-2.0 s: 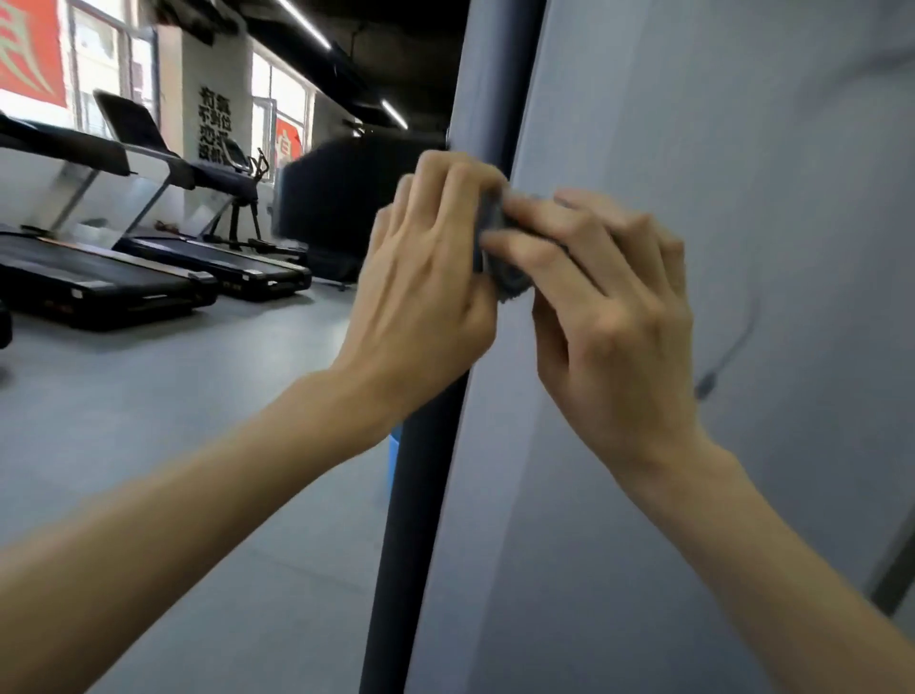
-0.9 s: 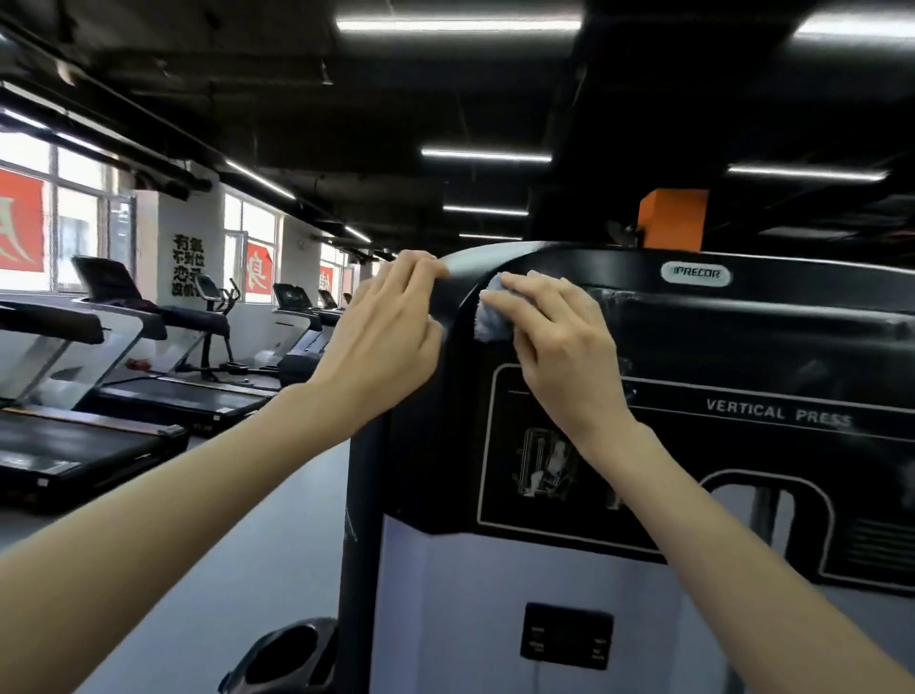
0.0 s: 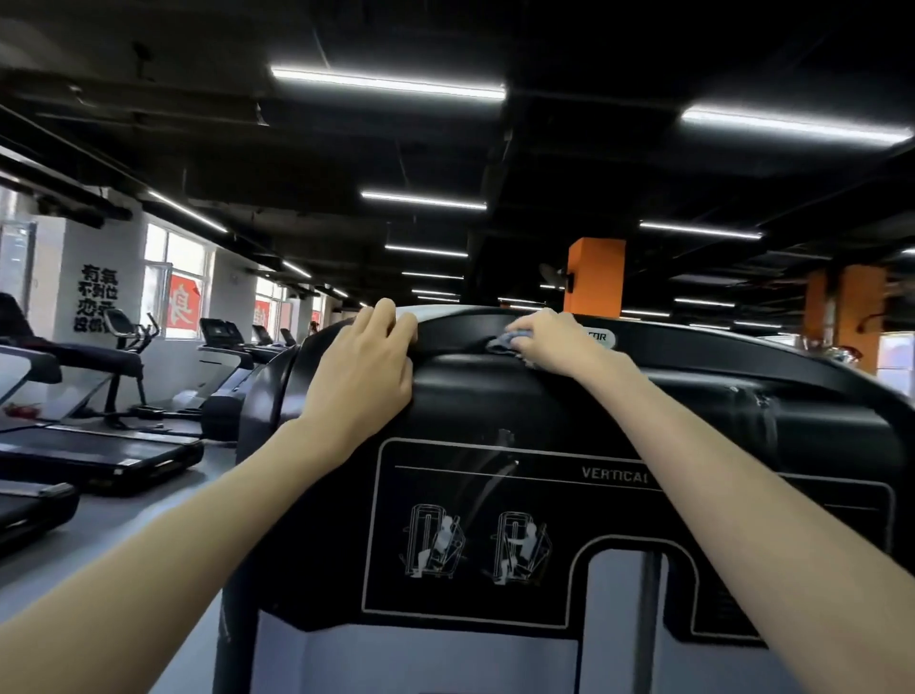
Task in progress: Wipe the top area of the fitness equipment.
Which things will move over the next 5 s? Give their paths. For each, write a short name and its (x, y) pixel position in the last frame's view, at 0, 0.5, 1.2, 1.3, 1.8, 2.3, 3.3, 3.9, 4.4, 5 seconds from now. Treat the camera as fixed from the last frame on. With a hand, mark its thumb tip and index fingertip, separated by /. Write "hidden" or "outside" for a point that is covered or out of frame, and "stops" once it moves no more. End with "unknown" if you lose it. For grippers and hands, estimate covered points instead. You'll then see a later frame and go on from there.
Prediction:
small blue cleaning cloth: (512, 342) (484, 308) (392, 296) (396, 291) (364, 303) (315, 365) (302, 419) (470, 300) (500, 313) (562, 321)
left hand: (393, 356)/(400, 346) (397, 350)/(404, 343) (280, 338)/(299, 336) (278, 355)/(291, 350) (279, 360)/(289, 358) (274, 361)/(288, 360) (270, 368)/(288, 363) (384, 329)/(383, 321) (402, 330)/(406, 316) (404, 322)/(399, 318)
right hand: (519, 342)/(505, 336) (494, 316)/(489, 295) (371, 301)/(373, 295) (379, 299)/(381, 298) (347, 306)/(348, 299) (304, 361)/(294, 346) (310, 433)/(300, 409) (467, 302)/(486, 298) (501, 335)/(520, 300) (561, 341)/(578, 310)

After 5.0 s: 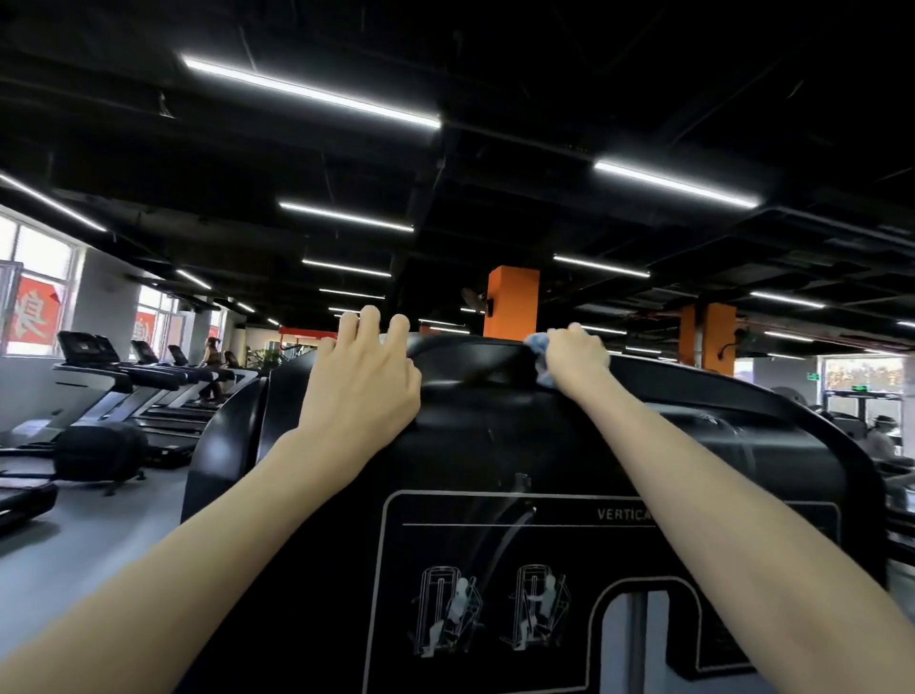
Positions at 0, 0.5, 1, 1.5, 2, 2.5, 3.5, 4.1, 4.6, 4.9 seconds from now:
small blue cleaning cloth: (540, 352) (543, 353) (543, 359) (567, 383) (550, 376) (505, 375) (487, 374) (427, 384) (453, 379) (457, 381)
left hand: (400, 353)/(392, 349) (396, 357)/(387, 341) (390, 355)/(385, 344) (389, 357)/(386, 346) (394, 360)/(391, 342) (394, 366)/(394, 343) (399, 353)/(398, 331) (395, 363)/(389, 349) (386, 374)/(387, 363) (424, 373)/(433, 374)
right hand: (542, 372)/(555, 341) (551, 354)/(549, 340) (552, 363)/(539, 333) (569, 371)/(555, 375) (548, 372)/(549, 388) (501, 374)/(496, 376) (474, 369)/(465, 364) (435, 383)/(428, 369) (458, 377)/(440, 360) (471, 374)/(454, 369)

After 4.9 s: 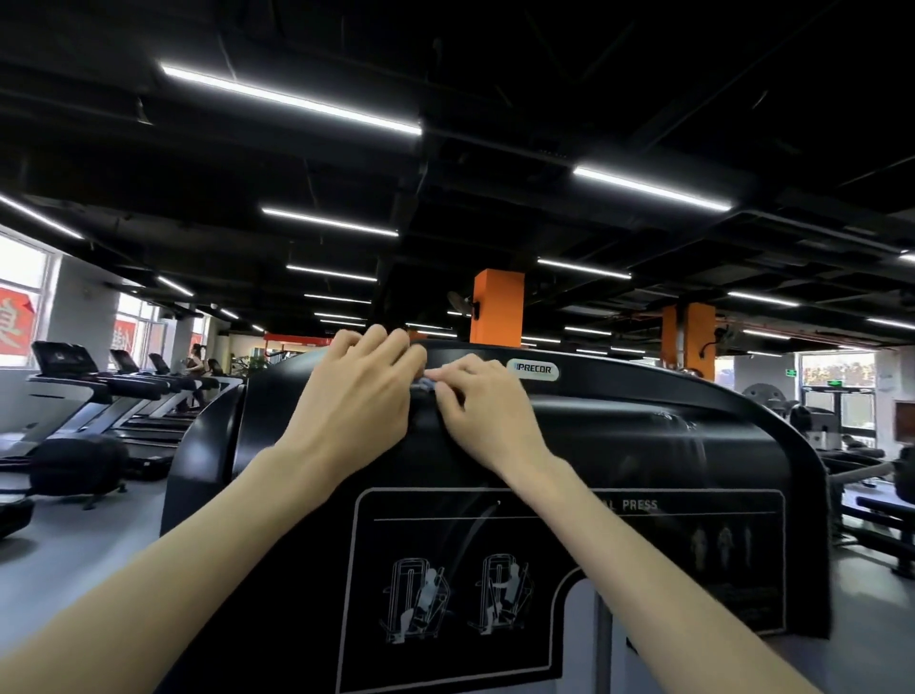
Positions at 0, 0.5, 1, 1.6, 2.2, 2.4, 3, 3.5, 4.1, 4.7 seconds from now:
small blue cleaning cloth: (427, 384) (481, 383) (566, 390) (567, 390) (611, 392) (634, 395) (669, 393) (645, 383) (605, 378) (571, 380)
left hand: (392, 377)/(402, 377) (454, 403)/(443, 407) (452, 400)/(441, 407) (450, 401)/(437, 408) (451, 400)/(433, 409) (450, 401)/(436, 410) (591, 431)/(564, 427) (588, 434)/(565, 413) stops
right hand: (440, 376)/(425, 372) (490, 373)/(471, 374) (583, 387)/(549, 381) (589, 389)/(549, 385) (634, 394)/(592, 393) (655, 394)/(613, 394) (697, 397)/(654, 396) (673, 384)/(634, 382) (630, 367)/(594, 374) (590, 377)/(559, 374)

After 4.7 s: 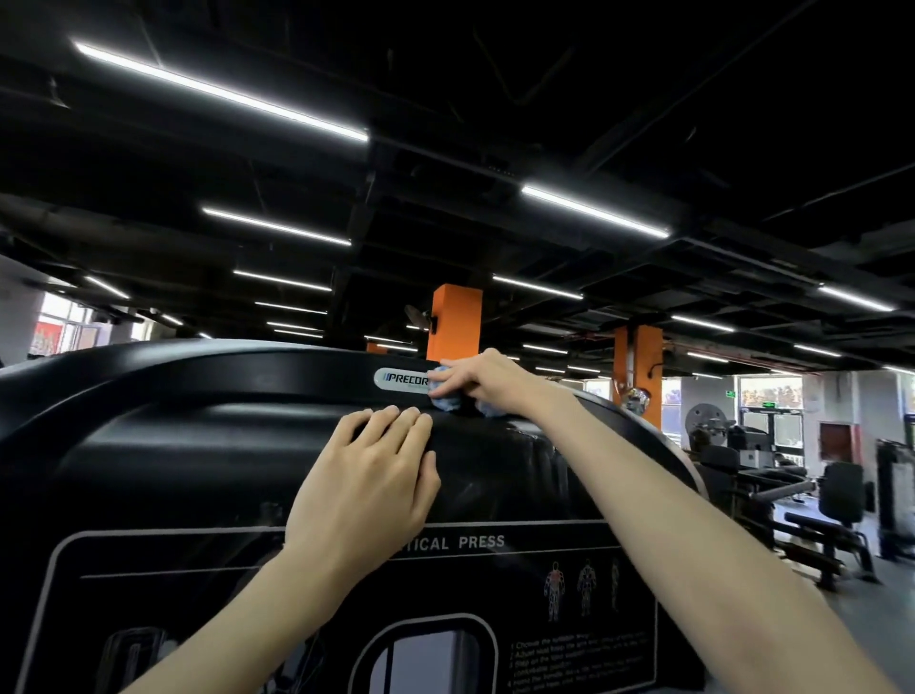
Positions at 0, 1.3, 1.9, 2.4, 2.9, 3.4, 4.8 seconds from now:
small blue cleaning cloth: (452, 393) (505, 441) (600, 421) (619, 420) (522, 435) (496, 431) (389, 421)
left hand: (425, 452)/(415, 426) (420, 452)/(407, 420) (421, 453)/(408, 422) (421, 452)/(408, 420) (422, 451)/(408, 420) (424, 452)/(409, 429) (100, 449)/(145, 422)
right hand: (472, 390)/(439, 387) (518, 446)/(496, 420) (615, 430)/(601, 405) (633, 433)/(620, 412) (532, 456)/(516, 426) (513, 449)/(495, 421) (402, 422)/(390, 395)

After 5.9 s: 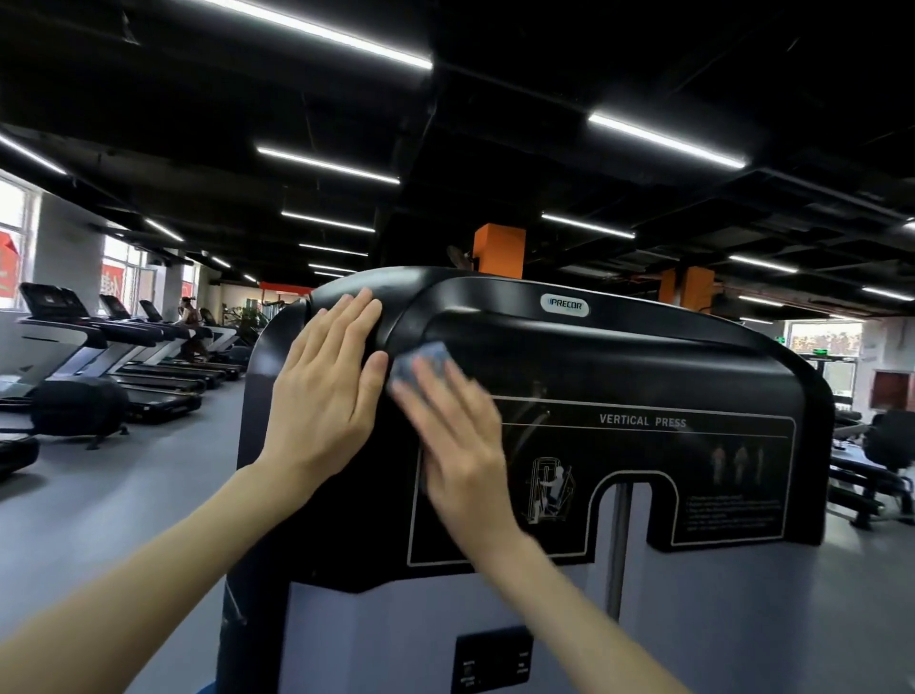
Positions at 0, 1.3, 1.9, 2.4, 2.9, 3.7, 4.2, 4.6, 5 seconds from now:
small blue cleaning cloth: (422, 368) (571, 427) (546, 342) (595, 362) (656, 391) (652, 321) (596, 321) (588, 316) (555, 304)
left hand: (377, 345)/(374, 303) (383, 351)/(368, 304) (480, 394)/(509, 343) (561, 380)/(565, 338) (575, 389)/(559, 353) (577, 387)/(556, 355) (575, 390)/(553, 355) (575, 392)/(555, 357) (555, 389)/(558, 342)
right hand: (432, 418)/(404, 378) (559, 473)/(585, 417) (547, 379)/(541, 337) (598, 409)/(590, 355) (656, 442)/(658, 382) (656, 321)/(643, 305) (591, 322)/(580, 320) (595, 323)/(589, 324) (578, 324)/(551, 307)

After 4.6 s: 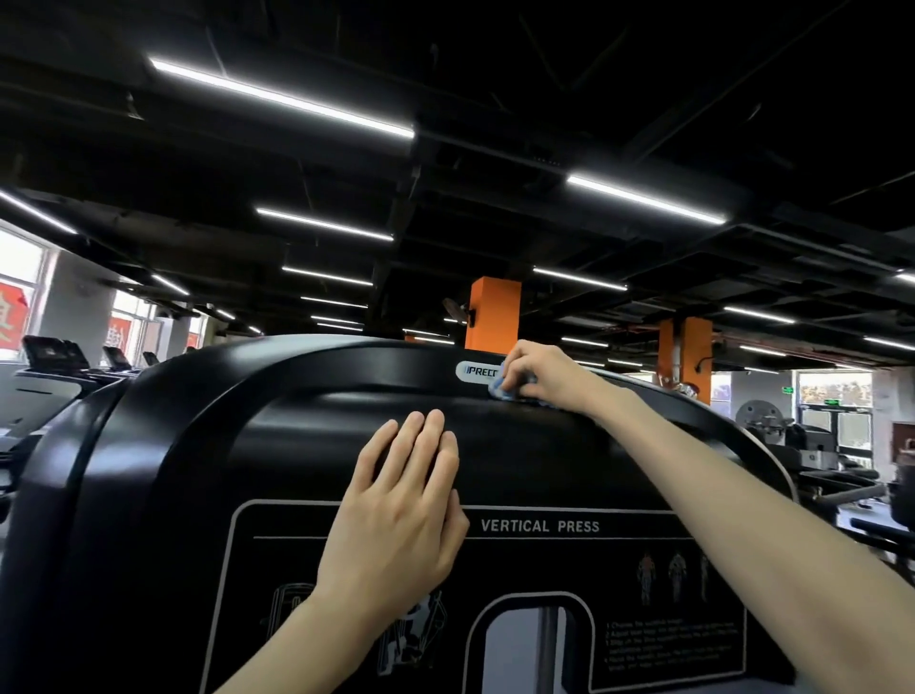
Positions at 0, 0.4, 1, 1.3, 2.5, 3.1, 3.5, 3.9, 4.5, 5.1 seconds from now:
small blue cleaning cloth: (508, 386) (467, 374) (330, 365) (300, 334) (91, 452) (204, 414) (329, 401) (380, 416) (707, 451) (600, 483)
left hand: (450, 491)/(437, 443) (415, 491)/(430, 429) (243, 473)/(258, 420) (183, 488)/(206, 444) outside (97, 548)/(123, 505) (203, 520)/(222, 488) (304, 512)/(324, 484) (450, 525)/(465, 497) (457, 524)/(463, 492)
right hand: (516, 395)/(508, 395) (493, 396)/(461, 378) (356, 376)/(331, 361) (327, 333)/(293, 309) (133, 448)/(108, 434) (197, 468)/(229, 400) (350, 449)/(332, 384) (381, 424)/(380, 393) (720, 460)/(712, 431) (617, 517)/(617, 469)

